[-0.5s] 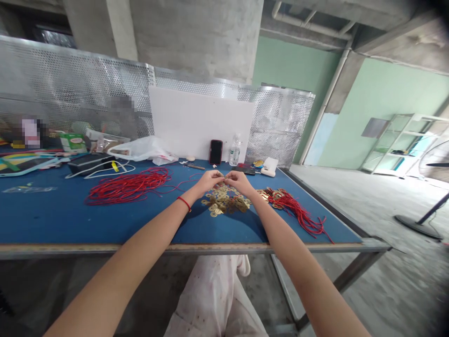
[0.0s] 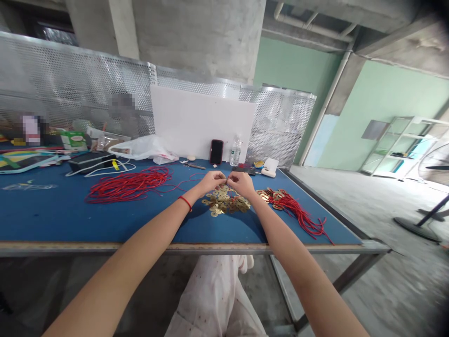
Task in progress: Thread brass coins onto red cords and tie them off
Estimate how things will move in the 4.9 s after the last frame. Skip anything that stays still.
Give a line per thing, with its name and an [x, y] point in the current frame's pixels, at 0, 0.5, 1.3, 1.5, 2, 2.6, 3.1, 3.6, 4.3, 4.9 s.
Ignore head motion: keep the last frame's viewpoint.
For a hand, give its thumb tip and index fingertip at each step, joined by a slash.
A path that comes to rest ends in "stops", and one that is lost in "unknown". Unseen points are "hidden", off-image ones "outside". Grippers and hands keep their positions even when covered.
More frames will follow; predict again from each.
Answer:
red cord strung with brass coins: [222, 181] [213, 170] [213, 174] [214, 175] [217, 176] [218, 179] stops
left hand: [229, 181]/[225, 182] [214, 169]/[212, 170] [216, 172]/[216, 173] [217, 173]/[216, 173] [218, 174]/[217, 176] [218, 177]/[217, 179] [219, 177]/[218, 179] [219, 176]/[218, 179] [220, 176]/[219, 179] [224, 177]/[222, 180]

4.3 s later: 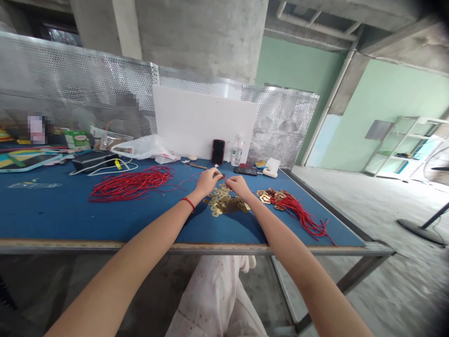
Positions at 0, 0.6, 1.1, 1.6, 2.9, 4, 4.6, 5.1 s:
red cord strung with brass coins: [222, 178] [223, 180] [224, 179] [224, 186] [218, 197] [220, 195] [224, 183] [224, 181]
brass coin: hidden hidden hidden hidden hidden [232, 189] [230, 179] [227, 179]
left hand: [222, 175]/[220, 178] [226, 177]/[224, 180] [228, 179]/[226, 181] [230, 182]/[226, 184] [231, 196]/[230, 195] [230, 193]/[230, 192] [229, 183]/[227, 181] [228, 181]/[226, 179]
right hand: [227, 182]/[227, 188] [227, 178]/[231, 182] [227, 179]/[228, 180] [261, 169]/[264, 171] [235, 198]/[231, 196] [234, 190]/[234, 190] [230, 179]/[230, 178] [228, 182]/[228, 181]

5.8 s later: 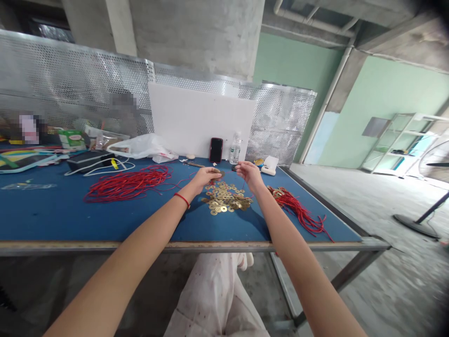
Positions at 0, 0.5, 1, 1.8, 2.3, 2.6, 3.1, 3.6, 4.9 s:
red cord strung with brass coins: [217, 176] [217, 174] [216, 175] [221, 178] [222, 179] [221, 180] [222, 186] [217, 178] [215, 176]
left hand: [223, 175]/[220, 174] [222, 174]/[219, 173] [222, 173]/[220, 173] [225, 177]/[223, 177] [227, 179]/[224, 179] [226, 179]/[223, 180] [225, 186]/[224, 185] [222, 177]/[219, 176] [219, 174]/[217, 173]
right hand: [241, 165]/[240, 163] [251, 170]/[254, 158] [245, 167]/[247, 161] [228, 174]/[234, 171] [227, 176]/[230, 172] [227, 178]/[226, 173] [225, 183]/[226, 185] [254, 167]/[253, 169] [222, 185]/[221, 186]

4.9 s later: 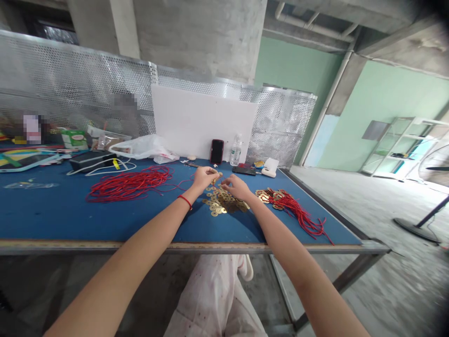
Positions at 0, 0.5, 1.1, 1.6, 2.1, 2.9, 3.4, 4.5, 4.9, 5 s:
red cord strung with brass coins: [216, 177] [213, 175] [214, 176] [217, 177] [218, 177] [223, 180] [220, 179] [222, 185] [223, 192] [219, 196]
left hand: [220, 175]/[218, 175] [218, 172]/[214, 171] [219, 173]/[215, 173] [220, 174]/[217, 174] [222, 174]/[219, 174] [227, 181]/[226, 181] [224, 176]/[222, 175] [228, 180]/[228, 181] [230, 191]/[229, 190] [229, 195]/[228, 194]
right hand: [222, 186]/[222, 187] [239, 165]/[238, 174] [252, 159]/[248, 161] [225, 177]/[226, 173] [225, 179]/[227, 174] [226, 179]/[229, 182] [251, 171]/[254, 173] [225, 176]/[223, 176] [228, 191]/[227, 191] [228, 196]/[226, 195]

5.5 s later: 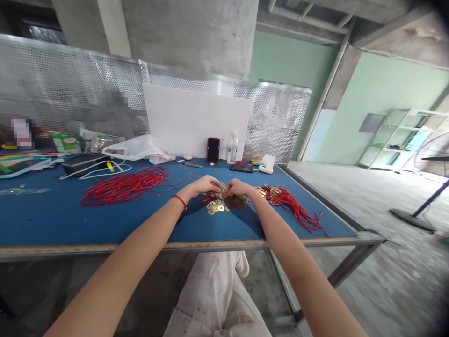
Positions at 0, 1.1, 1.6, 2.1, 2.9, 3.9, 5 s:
red cord strung with brass coins: [214, 195] [218, 182] [218, 182] [216, 177] stops
brass coin: [224, 192] [222, 181] [221, 180] hidden hidden hidden hidden
left hand: [224, 192]/[224, 192] [224, 183]/[222, 181] [224, 183]/[222, 183] [221, 175]/[218, 175] stops
right hand: [227, 195]/[228, 196] [224, 182]/[225, 186] [224, 180]/[223, 181] [231, 169]/[232, 175] [243, 160]/[244, 157] [225, 174]/[223, 175] [225, 173]/[224, 174]

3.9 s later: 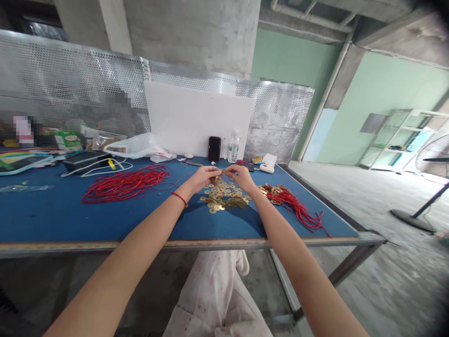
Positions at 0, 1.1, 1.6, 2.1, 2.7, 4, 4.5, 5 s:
left hand: [222, 173]/[222, 174] [223, 174]/[222, 174] [224, 177]/[223, 179] [217, 169]/[215, 171] [215, 170]/[213, 171] [219, 173]/[217, 174] [221, 174]/[220, 174] [225, 177]/[223, 178]

